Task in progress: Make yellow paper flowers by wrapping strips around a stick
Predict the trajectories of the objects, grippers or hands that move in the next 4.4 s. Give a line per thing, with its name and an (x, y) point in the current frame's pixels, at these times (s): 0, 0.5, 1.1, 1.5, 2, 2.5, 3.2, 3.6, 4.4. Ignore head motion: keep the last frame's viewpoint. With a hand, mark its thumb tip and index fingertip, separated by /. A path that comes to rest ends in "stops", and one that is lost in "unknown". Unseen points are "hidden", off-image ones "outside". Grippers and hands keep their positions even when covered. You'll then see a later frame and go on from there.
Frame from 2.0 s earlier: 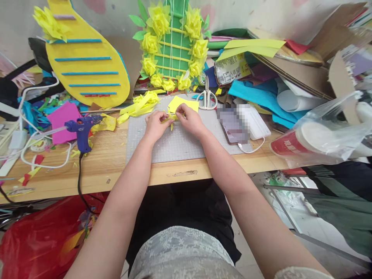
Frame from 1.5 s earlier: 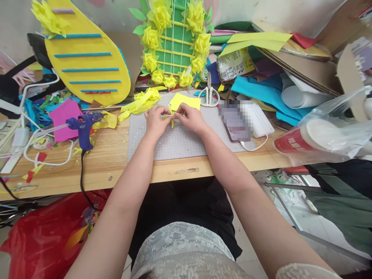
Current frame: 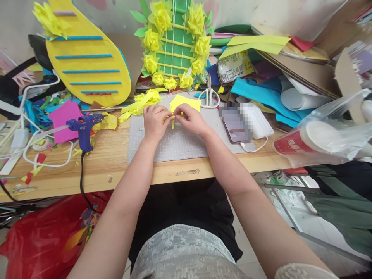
yellow paper flower piece: (173, 120) (174, 120) (174, 117) (174, 110) (171, 97) (176, 105) stops
thin wooden stick: hidden hidden (169, 113) hidden hidden hidden (172, 102) (166, 99) (167, 100)
left hand: (173, 115)/(172, 118) (174, 114)/(173, 118) (174, 114)/(172, 113) (173, 110)/(169, 114) (168, 105)/(169, 109) (173, 109)/(175, 109) (173, 107)/(172, 109) (168, 104)/(166, 107) (169, 106)/(168, 106)
right hand: (177, 117)/(174, 117) (177, 117)/(177, 117) (178, 113)/(178, 116) (177, 109)/(177, 112) (173, 112)/(172, 114) (174, 112)/(178, 100) (174, 112)/(180, 107) (170, 115)/(178, 112) (170, 113)/(182, 110)

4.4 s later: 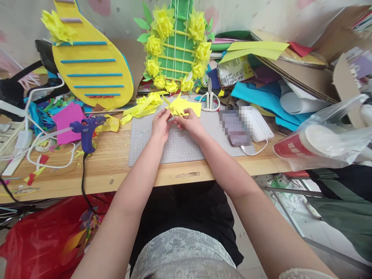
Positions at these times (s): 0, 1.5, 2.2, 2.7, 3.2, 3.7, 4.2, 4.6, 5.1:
yellow paper flower piece: (178, 108) (175, 107) (173, 107) (171, 108) (175, 110) (179, 109) (168, 107) (172, 106) (173, 107)
thin wooden stick: (168, 103) (168, 108) (169, 109) (168, 111) (176, 119) (179, 122) (166, 117) (170, 113) (170, 112)
left hand: (170, 109)/(169, 109) (169, 106)/(167, 109) (167, 108)/(166, 109) (166, 108)/(167, 109) (173, 110)/(176, 109) (175, 109)/(177, 109) (164, 106)/(164, 107) (166, 106)/(165, 108) (169, 111)/(167, 109)
right hand: (172, 116)/(183, 113) (170, 117)/(180, 114) (171, 118)/(179, 114) (170, 121)/(175, 116) (179, 109)/(183, 109) (182, 114)/(186, 110) (172, 121)/(176, 118) (172, 119)/(179, 119) (174, 118)/(179, 121)

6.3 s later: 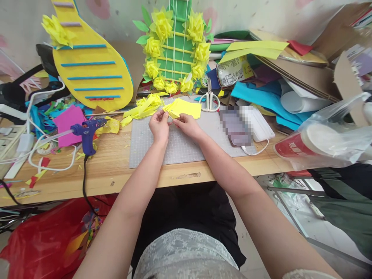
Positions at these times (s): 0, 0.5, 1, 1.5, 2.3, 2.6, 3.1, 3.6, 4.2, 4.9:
yellow paper flower piece: (171, 109) (170, 110) (168, 111) (168, 110) (168, 110) (168, 109) (167, 111) (168, 110) (168, 111) (180, 115)
thin wooden stick: (169, 113) (169, 113) (171, 113) (172, 113) (173, 114) (172, 114) (172, 115) (173, 117) (182, 106) (184, 108)
left hand: (167, 112)/(165, 111) (162, 110)/(163, 112) (169, 116)/(165, 110) (164, 117)/(163, 115) (166, 113)/(163, 111) (164, 111)/(163, 111) (165, 112)/(163, 111) (165, 112)/(164, 111) (161, 111)/(161, 109) (179, 121)/(181, 113)
right hand: (172, 120)/(177, 124) (172, 121)/(176, 124) (173, 117)/(177, 121) (175, 115)/(177, 119) (175, 114)/(175, 120) (174, 116)/(176, 120) (173, 117)/(175, 123) (171, 121)/(175, 122) (183, 112)/(184, 115) (181, 113)/(184, 118)

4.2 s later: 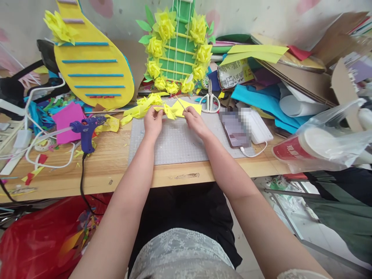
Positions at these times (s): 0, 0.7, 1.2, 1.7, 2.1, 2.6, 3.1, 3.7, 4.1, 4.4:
yellow paper flower piece: (169, 111) (180, 116) (179, 114) (179, 114) (179, 115) (178, 114) (178, 110) (178, 112) (177, 113) (177, 110)
left hand: (162, 111)/(161, 109) (180, 121)/(181, 113) (176, 121)/(179, 116) (176, 118)/(177, 115) (175, 116)/(176, 115) (175, 117)/(174, 117) (178, 118)/(176, 116) (174, 119)/(177, 115) (174, 118)/(174, 116) (176, 117)/(172, 112)
right hand: (184, 112)/(185, 115) (181, 113)/(185, 118) (182, 116)/(185, 118) (182, 115)/(183, 118) (180, 117)/(181, 119) (178, 118)/(181, 119) (182, 115)/(185, 118) (181, 116)/(184, 118) (179, 117)/(182, 119) (181, 114)/(185, 117)

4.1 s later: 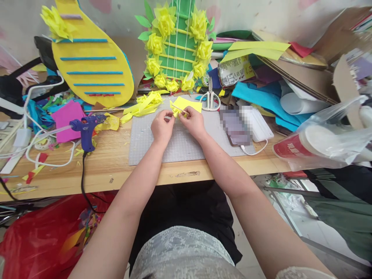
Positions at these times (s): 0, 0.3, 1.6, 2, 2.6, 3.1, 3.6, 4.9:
yellow paper flower piece: (177, 112) (177, 108) (179, 106) (177, 109) (177, 109) (178, 108) (179, 108) (186, 119)
thin wooden stick: (180, 109) (183, 106) (195, 103) (190, 104) (190, 105) (192, 104) (194, 102) (191, 98)
left hand: (174, 116)/(174, 114) (177, 115)/(172, 110) (177, 109)/(165, 110) (173, 109)/(163, 112) (174, 110)/(166, 110) (176, 112)/(169, 111) (174, 111)/(170, 110) (184, 123)/(184, 122)
right hand: (179, 115)/(182, 117) (181, 112)/(186, 115) (178, 109)/(183, 109) (174, 111)/(180, 109) (175, 112)/(181, 112) (176, 112)/(181, 110) (182, 115)/(182, 107) (182, 112)/(184, 113)

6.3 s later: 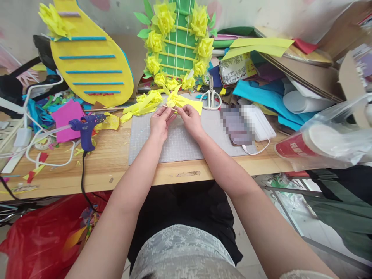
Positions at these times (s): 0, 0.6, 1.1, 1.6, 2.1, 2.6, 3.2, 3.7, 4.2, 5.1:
yellow paper flower piece: (174, 100) (173, 101) (169, 103) (169, 103) (176, 104) (179, 106) (175, 108) (178, 106) (173, 105) (174, 101)
thin wooden stick: (171, 109) (171, 109) (168, 110) (168, 110) (173, 100) (173, 99) (169, 102) (173, 99) (176, 107) (175, 111)
left hand: (172, 107)/(171, 104) (169, 105)/(166, 107) (165, 103)/(163, 106) (163, 103)/(163, 102) (171, 102)/(168, 107) (176, 106)/(172, 109) (171, 103)/(168, 107) (173, 109)/(171, 107) (171, 110)/(169, 109) (168, 108)/(167, 108)
right hand: (176, 106)/(181, 114) (175, 108)/(179, 112) (171, 112)/(176, 117) (171, 114)/(176, 120) (176, 110)/(181, 105) (175, 114)/(177, 109) (171, 115)/(178, 112) (175, 114)/(182, 110) (176, 111)/(183, 109) (177, 111)/(179, 114)

